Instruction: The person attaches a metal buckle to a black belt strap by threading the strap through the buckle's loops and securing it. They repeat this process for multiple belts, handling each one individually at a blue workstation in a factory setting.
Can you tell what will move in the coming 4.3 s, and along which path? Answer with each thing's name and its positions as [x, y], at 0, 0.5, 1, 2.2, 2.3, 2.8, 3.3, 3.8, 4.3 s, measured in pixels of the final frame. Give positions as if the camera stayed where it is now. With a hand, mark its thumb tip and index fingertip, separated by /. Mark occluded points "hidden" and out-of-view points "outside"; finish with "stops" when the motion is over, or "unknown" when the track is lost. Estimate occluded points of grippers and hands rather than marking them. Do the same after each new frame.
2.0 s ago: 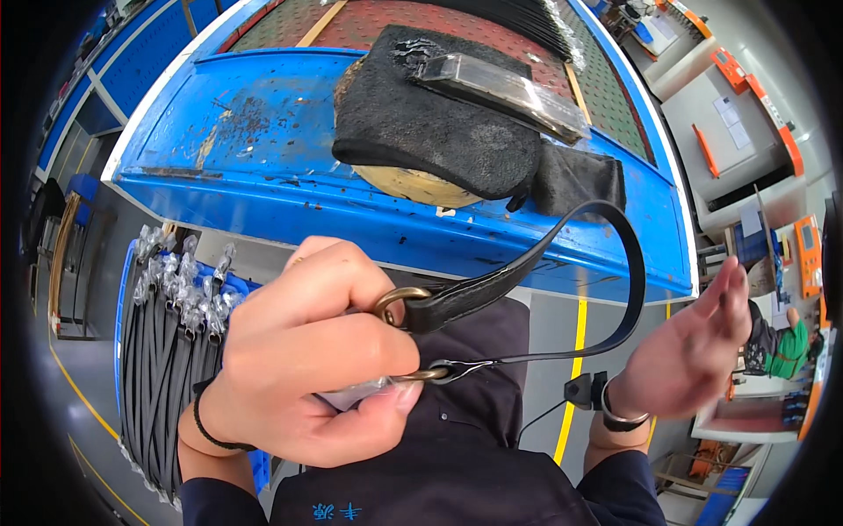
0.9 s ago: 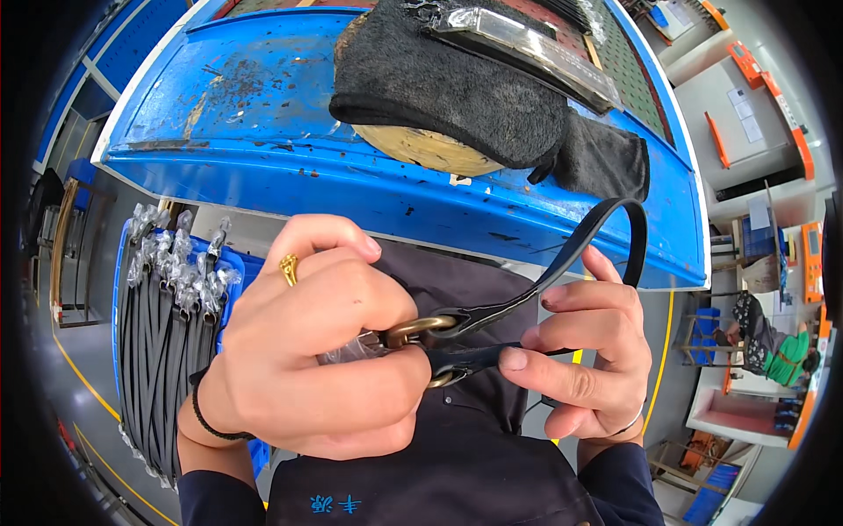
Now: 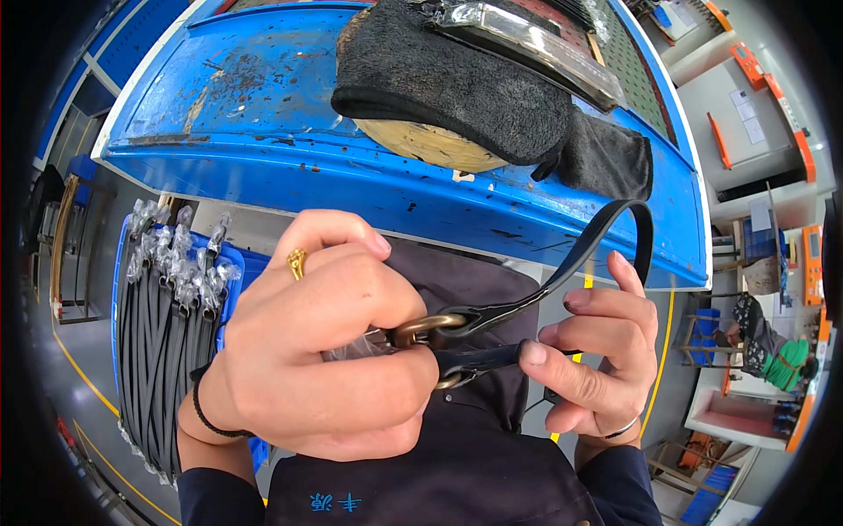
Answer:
black leather strap with brass clasps: [639, 208] [641, 211] [643, 218] [633, 272] [628, 267] [579, 254] [553, 319] [516, 397] [526, 406]
clear plastic edge-paint applicator box: [532, 51] [532, 51] [532, 51] [532, 51] [532, 51] [532, 51] [549, 50] [591, 329] [567, 348]
left hand: [414, 386]/[409, 374] [396, 397]/[380, 383] [403, 399]/[387, 385] [398, 349]/[375, 262] [402, 358]/[401, 318] [364, 348]/[373, 330] [339, 367]/[348, 356] [377, 376]/[386, 365] [397, 384]/[404, 373]
right hand: [532, 458]/[511, 358] [691, 204]/[693, 164] [691, 228]/[682, 198] [512, 333]/[512, 302] [510, 333]/[509, 302] [547, 283]/[552, 213] [628, 91]/[624, 71] [710, 329]/[683, 241] [669, 365]/[673, 265]

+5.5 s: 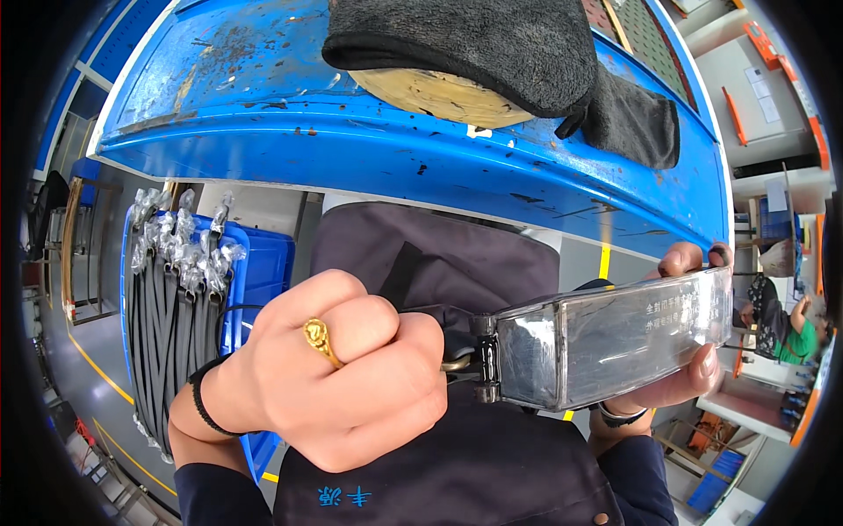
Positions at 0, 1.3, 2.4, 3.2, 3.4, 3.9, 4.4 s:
black leather strap with brass clasps: [593, 285] [597, 298] [594, 264] [556, 296] [563, 294] [564, 317] [554, 407]
clear plastic edge-paint applicator box: [606, 342] [600, 22] stops
left hand: [418, 371]/[403, 370] [360, 357]/[364, 346] [424, 355]/[425, 348] [418, 366]/[399, 353] [413, 369]/[393, 352] [336, 361]/[355, 340] [345, 370]/[363, 351]
right hand: [721, 353]/[706, 232] [658, 50]/[643, 28] [525, 436]/[500, 358] [514, 434]/[485, 334] [516, 413]/[491, 303] [663, 197]/[639, 166] [503, 413]/[476, 346]

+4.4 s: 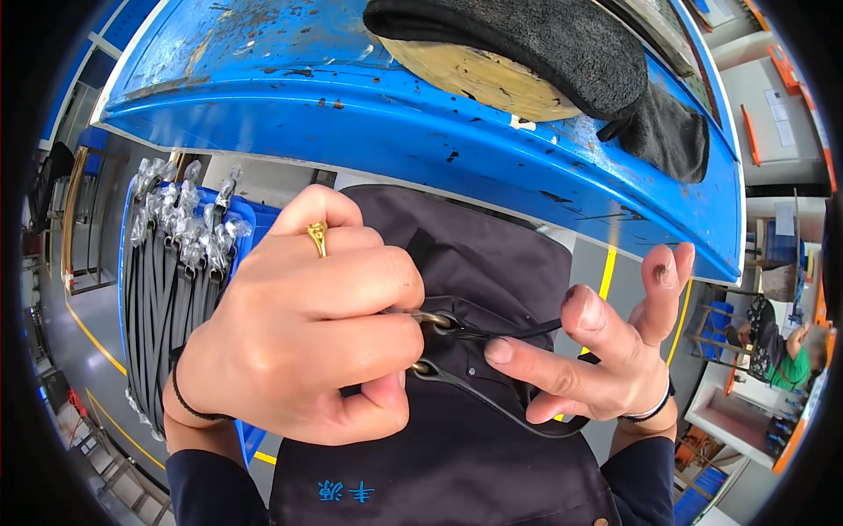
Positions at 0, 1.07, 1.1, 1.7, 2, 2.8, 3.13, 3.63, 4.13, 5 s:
black leather strap with brass clasps: [580, 421] [592, 313] [592, 314] [585, 315] [570, 317] [800, 113] hidden hidden hidden [736, 197]
clear plastic edge-paint applicator box: [655, 33] [655, 33] [655, 33] [655, 33] [655, 33] [655, 33] [655, 33] [648, 16] [810, 325] [721, 335]
left hand: [359, 370]/[382, 352] [415, 373]/[387, 363] [416, 373]/[386, 363] [396, 370]/[378, 368] [405, 373]/[372, 366] [214, 298]/[222, 255] [102, 251]/[143, 223] [92, 246]/[109, 221] [380, 293]/[382, 231] [519, 348]/[551, 313]
right hand: [519, 420]/[498, 350] [549, 446]/[511, 352] [549, 445]/[510, 351] unknown

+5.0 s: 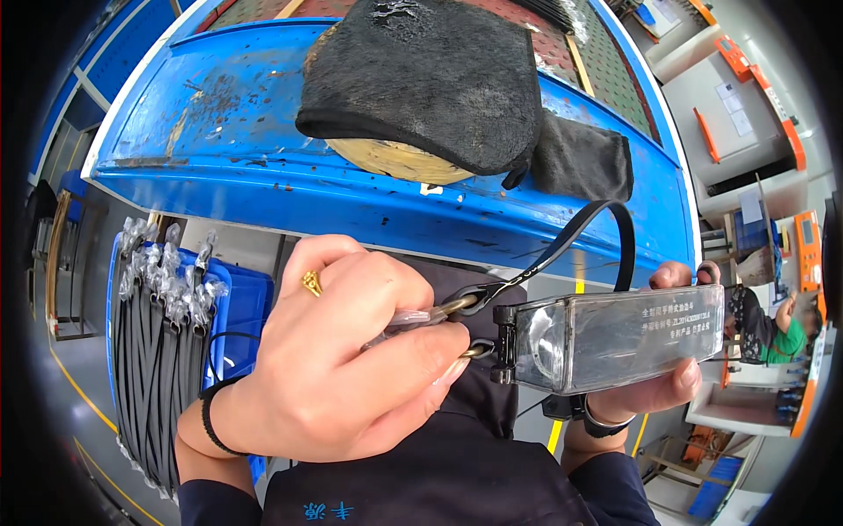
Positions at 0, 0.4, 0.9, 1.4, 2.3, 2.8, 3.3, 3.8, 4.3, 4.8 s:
black leather strap with brass clasps: [619, 213] [603, 212] [632, 190] [646, 193] outside outside outside outside [571, 38] [608, 185]
clear plastic edge-paint applicator box: [613, 337] [607, 346] [613, 344] [633, 342] [517, 58] stops
left hand: [434, 368]/[449, 338] [432, 365]/[443, 337] [415, 377]/[431, 354] [418, 373]/[421, 354] [112, 281]/[134, 247] [324, 341]/[287, 350] [372, 351]/[370, 365] [360, 349]/[369, 366] [346, 367]/[310, 349] [405, 420]/[364, 385]
right hand: [696, 369]/[696, 256] [692, 376]/[700, 256] [708, 364]/[694, 253] [717, 363]/[708, 262] [597, 124]/[612, 97] [483, 436]/[462, 358] [422, 455]/[410, 376] [532, 471]/[485, 404] [683, 225]/[665, 206] [502, 432]/[502, 379]

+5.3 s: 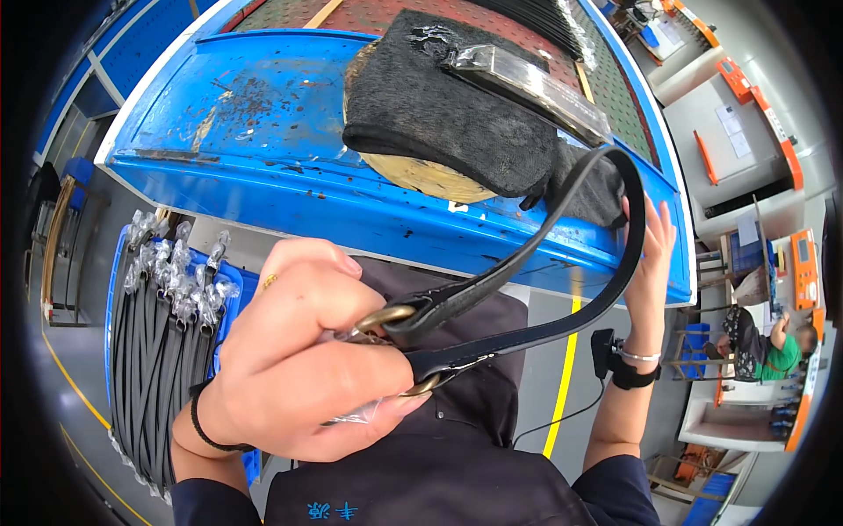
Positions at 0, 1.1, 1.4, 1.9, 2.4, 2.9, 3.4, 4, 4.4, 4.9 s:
black leather strap with brass clasps: [619, 158] [621, 177] [628, 175] [642, 142] [719, 85] [749, 57] hidden outside outside outside
left hand: [412, 399]/[385, 378] [443, 391]/[410, 373] [438, 400]/[402, 376] [410, 388]/[378, 366] [406, 363]/[351, 318] [546, 342]/[562, 321] [288, 127]/[324, 110] outside outside outside
right hand: [642, 223]/[635, 213] [539, 441]/[517, 347] [683, 330]/[688, 273] [605, 232]/[611, 213] [612, 243]/[613, 231] [525, 372]/[520, 323] [697, 244]/[677, 246] [651, 98]/[656, 105] [610, 73]/[613, 79] [595, 70]/[600, 78]

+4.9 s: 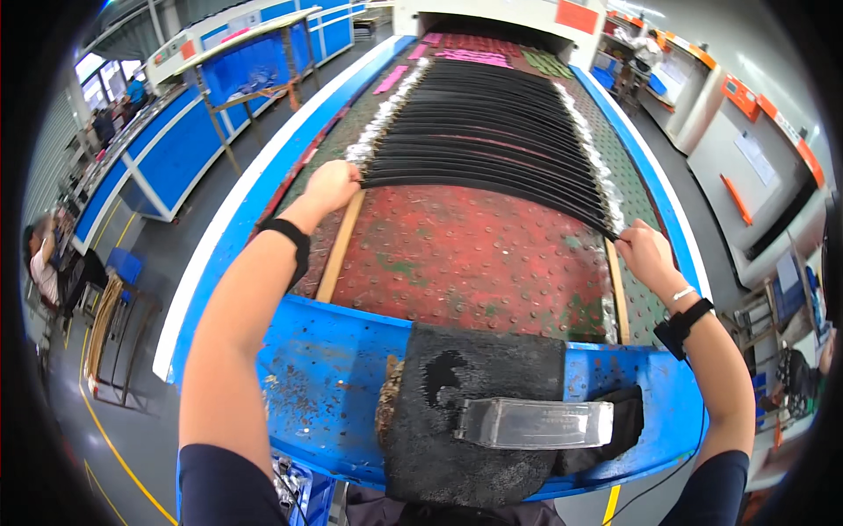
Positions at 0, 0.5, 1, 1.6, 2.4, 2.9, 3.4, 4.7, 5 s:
left hand: [352, 186]/[353, 184] [349, 188]/[347, 183] [351, 184]/[350, 180] [349, 186]/[346, 182] [268, 378]/[258, 351] [277, 442]/[261, 411] [286, 451]/[264, 430] [267, 503]/[264, 498] outside
right hand: [621, 244]/[627, 248] [616, 244]/[618, 243] [614, 243]/[618, 242] [621, 241]/[623, 233] [642, 455]/[651, 442] [620, 467]/[630, 449] [616, 472]/[640, 461] [549, 510]/[546, 504] outside

